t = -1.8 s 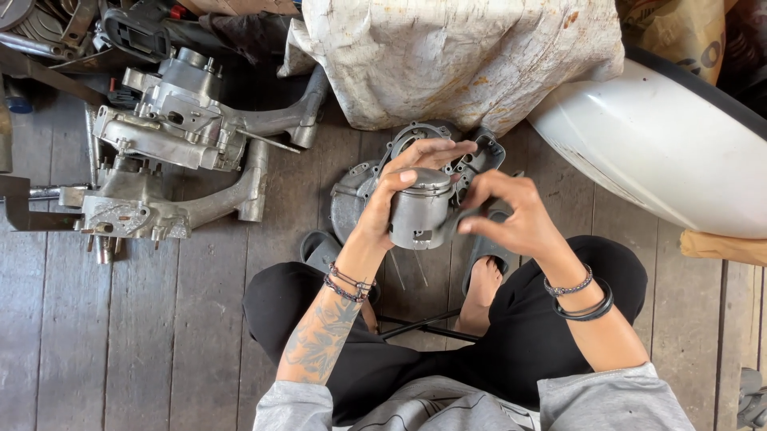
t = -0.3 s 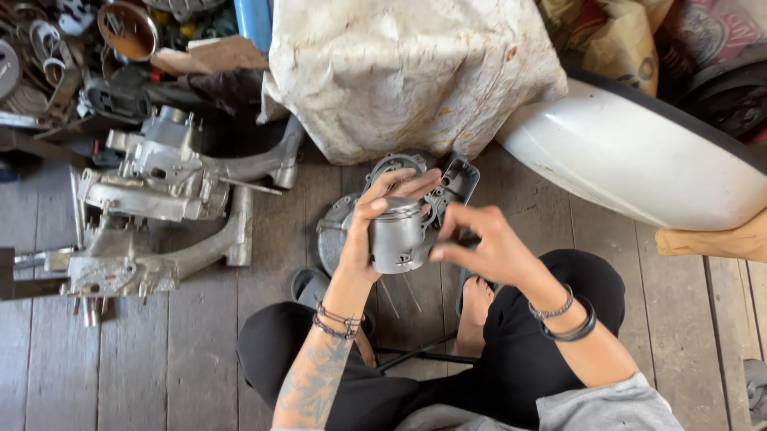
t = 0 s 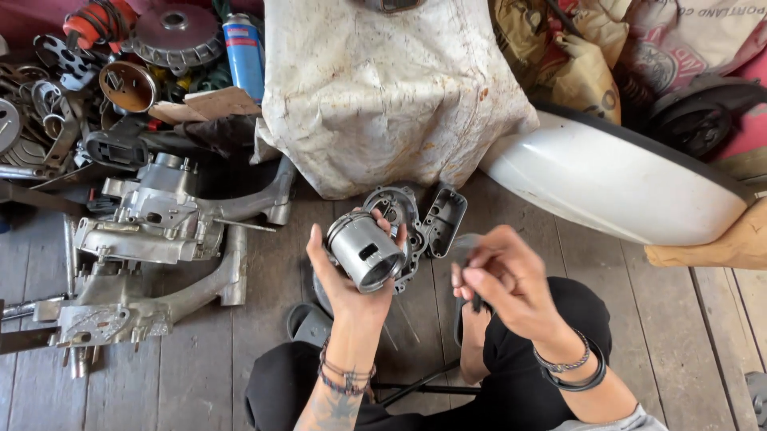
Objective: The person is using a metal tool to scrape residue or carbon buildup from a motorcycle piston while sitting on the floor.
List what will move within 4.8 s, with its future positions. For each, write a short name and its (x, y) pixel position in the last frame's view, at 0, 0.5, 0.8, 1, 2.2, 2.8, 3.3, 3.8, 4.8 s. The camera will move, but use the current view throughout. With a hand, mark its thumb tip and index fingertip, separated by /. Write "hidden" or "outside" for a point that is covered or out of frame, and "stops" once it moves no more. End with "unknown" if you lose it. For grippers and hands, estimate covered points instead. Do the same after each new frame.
silver motorcycle piston: (364, 250) (398, 233) (395, 231) (408, 243) (410, 260) (414, 265) (414, 259) (411, 276) (391, 249)
long dark gray angled brush tool: (472, 273) (578, 243) (506, 270) (498, 265) (512, 250) (520, 251) (509, 262) (523, 257) (491, 226)
left hand: (311, 224)/(354, 210) (346, 227)/(394, 220) (376, 244)/(394, 226) (389, 255)/(391, 230) (398, 269)/(422, 214) (376, 257)/(425, 215) (389, 254)/(420, 213) (374, 245)/(442, 225) (348, 252)/(402, 221)
right hand: (469, 273)/(473, 264) (550, 264)/(530, 222) (484, 278)/(476, 244) (476, 279)/(471, 262) (498, 262)/(492, 247) (495, 267)/(492, 251) (477, 276)/(476, 262) (500, 270)/(496, 260) (486, 234)/(465, 241)

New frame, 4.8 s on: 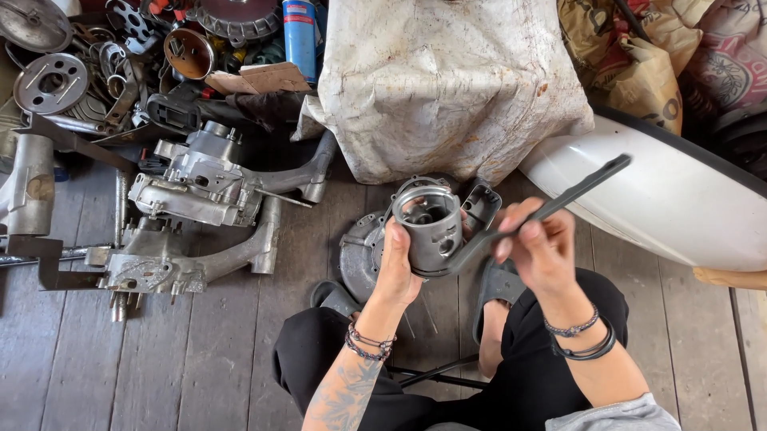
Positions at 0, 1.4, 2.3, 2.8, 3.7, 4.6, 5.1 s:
long dark gray angled brush tool: (535, 217) (535, 220) (535, 219) (544, 212) (513, 223) (536, 216) (548, 200)
left hand: (388, 227)/(443, 203) (421, 223)/(426, 207) (430, 220)/(430, 207) (426, 218)/(428, 206) (420, 210)/(418, 200) (419, 211)/(424, 188) (428, 251)/(448, 200)
right hand: (530, 224)/(504, 230) (516, 236)/(491, 248) (512, 238)/(488, 246) (528, 223)/(498, 232) (493, 239)/(474, 246) (520, 227)/(492, 232) (546, 204)/(516, 216)

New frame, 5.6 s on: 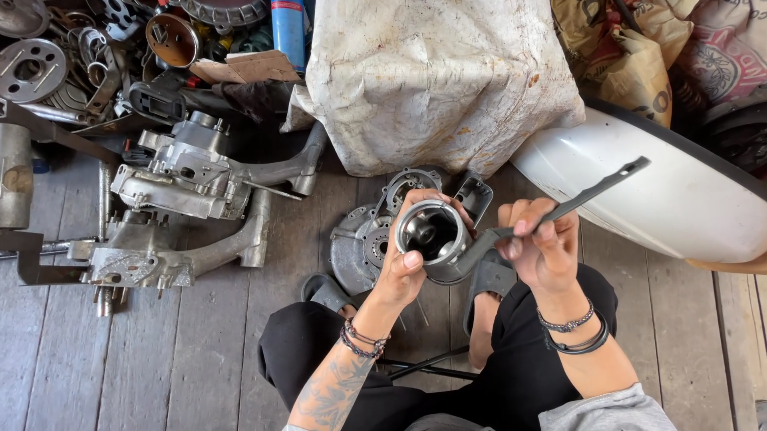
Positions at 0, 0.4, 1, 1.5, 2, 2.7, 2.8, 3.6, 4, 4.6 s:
silver motorcycle piston: (433, 237) (442, 240) (440, 230) (440, 230) (435, 225) (407, 210) (412, 210) (437, 220) stops
long dark gray angled brush tool: (548, 217) (547, 224) (544, 232) (561, 215) (555, 212) (506, 246) (515, 239) (491, 248) (493, 242) (516, 227)
left hand: (416, 258)/(445, 199) (437, 267)/(455, 204) (437, 259)/(448, 199) (435, 256)/(450, 198) (429, 247)/(445, 193) (345, 187)/(416, 175) (361, 188)/(419, 175) (445, 209)/(439, 196) (447, 206)/(432, 196) (429, 202)/(446, 186)
right hand: (551, 224)/(523, 235) (553, 235)/(520, 245) (526, 250)/(499, 258) (557, 225)/(520, 234) (538, 226)/(505, 232) (534, 246)/(507, 219) (538, 249)/(515, 226) (471, 248)/(475, 243) (479, 241)/(482, 237) (510, 218)/(504, 221)

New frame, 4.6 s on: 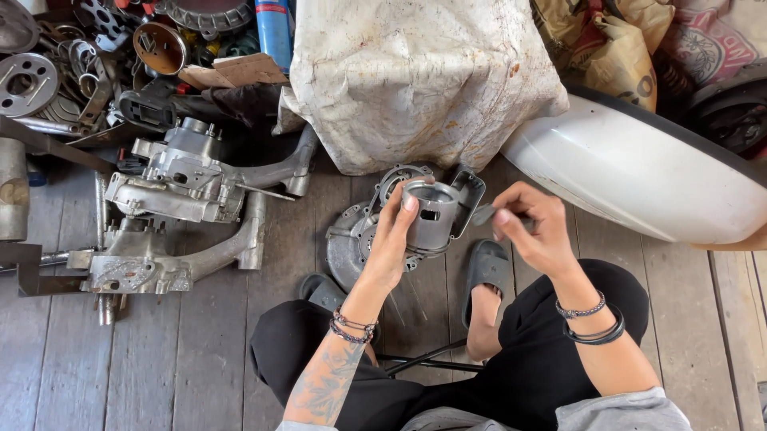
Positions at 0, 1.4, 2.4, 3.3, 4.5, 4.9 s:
long dark gray angled brush tool: (503, 219) (514, 205) (512, 201) (508, 202) (501, 210) (496, 214)
left hand: (415, 198)/(432, 182) (426, 212)/(436, 176) (441, 228)/(444, 182) (439, 226)/(440, 178) (427, 227)/(440, 181) (432, 228)/(442, 180)
right hand: (497, 210)/(492, 214) (489, 233)/(495, 200) (465, 246)/(491, 205) (458, 250)/(485, 206) (453, 259)/(478, 214) (450, 268)/(477, 221)

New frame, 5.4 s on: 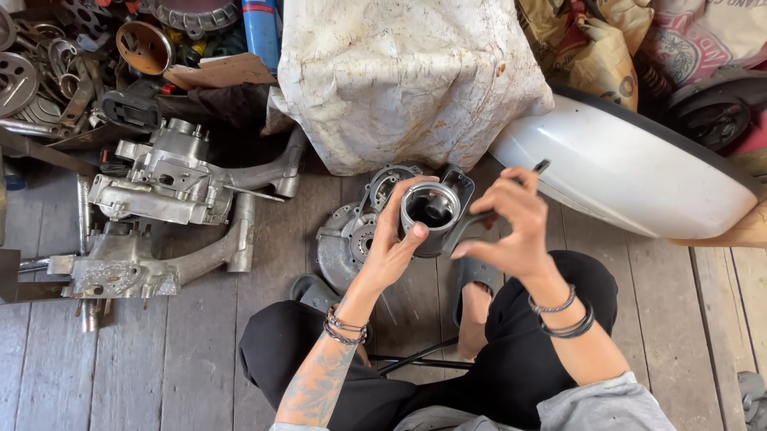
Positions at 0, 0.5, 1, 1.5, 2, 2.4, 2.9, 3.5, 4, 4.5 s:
silver motorcycle piston: (429, 215) (425, 212) (429, 215) (427, 213) (412, 209) (408, 206) (415, 211) (417, 229) (408, 221) (408, 220)
long dark gray angled brush tool: (489, 210) (495, 199) (485, 210) (496, 199) (465, 225) (467, 221) (475, 214) (482, 214) (465, 221) (466, 219)
left hand: (422, 225)/(431, 176) (418, 218)/(426, 173) (421, 221)/(433, 178) (428, 223)/(431, 178) (434, 226)/(421, 180) (431, 223)/(414, 180) (405, 200)/(413, 185) (427, 223)/(432, 201) (410, 205)/(414, 195) (409, 203)/(416, 198)
right hand: (442, 262)/(471, 216) (453, 230)/(480, 200) (440, 258)/(468, 215) (452, 231)/(479, 199) (413, 271)/(442, 234) (414, 261)/(447, 229) (429, 250)/(458, 218) (444, 252)/(463, 218) (429, 260)/(452, 226) (426, 258)/(450, 225)

